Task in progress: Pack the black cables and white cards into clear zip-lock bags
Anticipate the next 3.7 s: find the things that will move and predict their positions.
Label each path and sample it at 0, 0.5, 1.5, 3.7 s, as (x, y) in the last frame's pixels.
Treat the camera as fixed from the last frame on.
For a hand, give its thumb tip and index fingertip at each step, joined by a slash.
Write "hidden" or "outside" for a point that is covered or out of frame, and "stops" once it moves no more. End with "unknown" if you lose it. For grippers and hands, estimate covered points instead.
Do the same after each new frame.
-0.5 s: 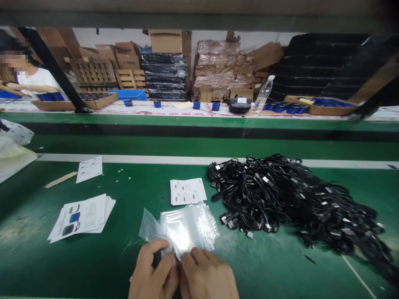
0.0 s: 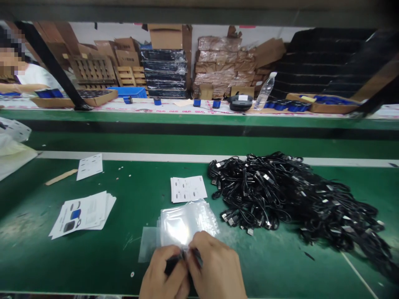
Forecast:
clear zip-lock bag: (157, 246) (166, 234) (171, 244) (168, 244)
white leaflet with product pictures: (186, 256) (186, 253) (187, 248) (166, 237)
left hand: (176, 263)/(185, 266) (177, 255)/(183, 259) (178, 266)/(187, 271) (181, 247)/(184, 253)

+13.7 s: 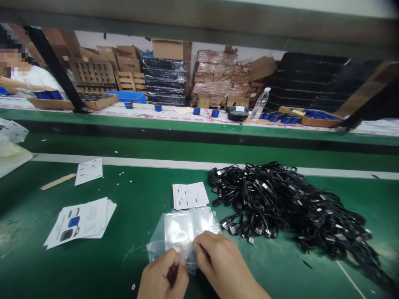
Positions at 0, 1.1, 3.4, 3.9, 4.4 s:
small white diagram card: (191, 195) (190, 198) (194, 269) hidden hidden
white leaflet with product pictures: (78, 222) (78, 222) (195, 268) (177, 263) (176, 240)
left hand: (182, 260)/(175, 281) (183, 252)/(175, 272) unknown
right hand: (202, 247)/(195, 252) (177, 191)/(180, 188) (202, 287)/(194, 290) (201, 279)/(195, 268) (231, 230)/(220, 218)

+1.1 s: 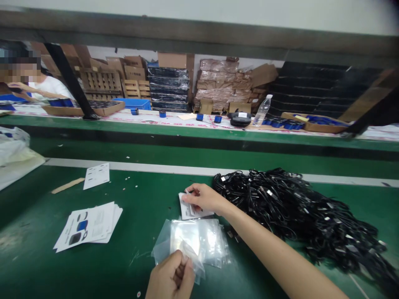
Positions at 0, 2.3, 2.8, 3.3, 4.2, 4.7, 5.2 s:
clear zip-lock bag: (175, 251) hidden (174, 259) (180, 248) (181, 247) (181, 247) (179, 251)
small white diagram card: (195, 204) (199, 278) hidden hidden hidden hidden hidden
white leaflet with product pictures: (86, 226) (200, 277) (182, 271) (180, 246) (183, 243) (185, 242) (182, 247)
bundled black USB cable: hidden hidden hidden (236, 230) (223, 273) (223, 273) (212, 272)
right hand: (182, 197)/(185, 194) (208, 297)/outside (207, 288)/(201, 277) (236, 238)/(225, 225) (218, 276)/(213, 262) (245, 282)/(231, 269) (232, 280)/(232, 281)

